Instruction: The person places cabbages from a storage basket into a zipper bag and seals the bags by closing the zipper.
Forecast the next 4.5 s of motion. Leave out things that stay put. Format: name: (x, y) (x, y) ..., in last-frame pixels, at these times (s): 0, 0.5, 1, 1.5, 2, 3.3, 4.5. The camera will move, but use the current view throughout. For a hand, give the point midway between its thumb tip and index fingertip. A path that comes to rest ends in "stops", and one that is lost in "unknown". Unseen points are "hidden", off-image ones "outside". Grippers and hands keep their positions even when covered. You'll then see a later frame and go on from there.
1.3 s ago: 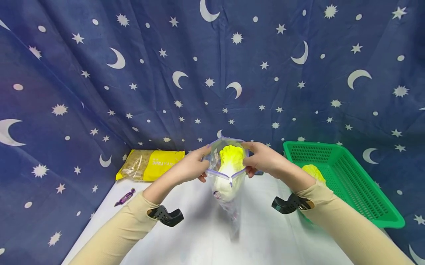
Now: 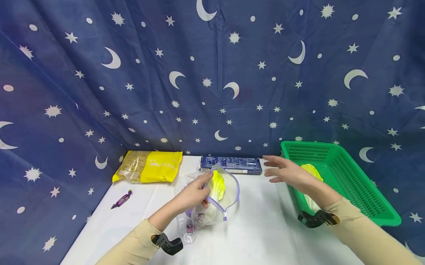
clear patterned zipper bag with purple seal: (209, 202) (209, 201) (208, 201) (209, 202) (208, 202) (203, 209) (202, 199)
yellow and white napa cabbage: (313, 186) (313, 186) (313, 186) (308, 185) (316, 175) (234, 192) (230, 192)
left hand: (211, 181) (211, 184) (213, 186) (214, 186) (214, 187) (210, 182) (224, 188)
right hand: (265, 164) (323, 172) (316, 191) (310, 190) (320, 173) (238, 190) (231, 184)

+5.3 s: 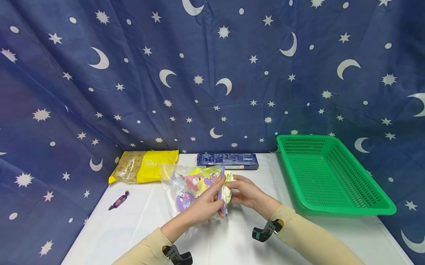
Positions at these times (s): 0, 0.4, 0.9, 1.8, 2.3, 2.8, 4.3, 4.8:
clear patterned zipper bag with purple seal: (195, 193) (194, 199) (195, 196) (217, 183) (218, 169) (217, 166) (218, 173) (223, 182)
yellow and white napa cabbage: hidden hidden hidden (202, 176) (198, 167) (196, 166) (197, 179) (203, 189)
yellow and white napa cabbage: (214, 186) (214, 187) (215, 184) (216, 164) (218, 149) (217, 148) (216, 163) (223, 173)
left hand: (223, 186) (222, 181) (222, 180) (196, 155) (197, 134) (198, 128) (197, 134) (203, 141)
right hand: (225, 180) (221, 185) (223, 181) (232, 153) (233, 134) (234, 129) (233, 132) (233, 140)

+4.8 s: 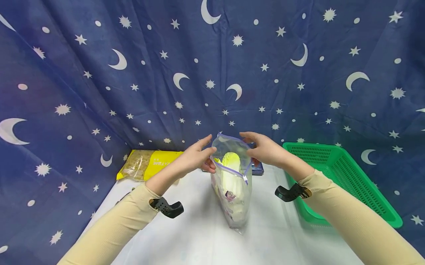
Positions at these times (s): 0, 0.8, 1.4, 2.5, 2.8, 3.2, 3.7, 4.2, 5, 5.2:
clear patterned zipper bag with purple seal: (231, 184) (234, 185) (232, 176) (220, 176) stops
yellow and white napa cabbage: (222, 184) (225, 184) (223, 184) (216, 191) (217, 190) (217, 191) stops
yellow and white napa cabbage: (231, 175) (233, 178) (233, 170) (221, 171) (222, 172) (223, 174) stops
left hand: (213, 142) (223, 142) (205, 137) (184, 147) (184, 138) (227, 141) (254, 150) (257, 152) (255, 153) (250, 152)
right hand: (242, 143) (249, 158) (261, 174) (259, 155) (258, 154) (258, 154) (259, 155) (257, 154) (259, 155) (261, 155)

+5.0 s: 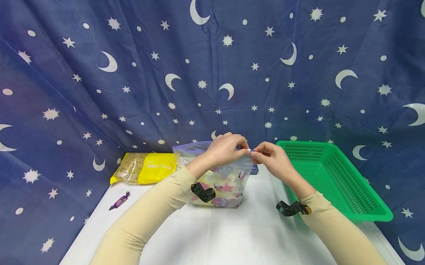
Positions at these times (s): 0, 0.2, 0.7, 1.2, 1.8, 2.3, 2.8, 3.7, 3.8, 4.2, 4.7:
yellow and white napa cabbage: (216, 176) (217, 175) (217, 174) (216, 174) (214, 174) (215, 174) (214, 173) (211, 169) (211, 169) (211, 169) (214, 170)
left hand: (247, 152) (242, 151) (237, 152) (226, 151) (210, 150) (198, 150) (187, 150) (173, 148) (173, 147) (174, 148) (180, 150)

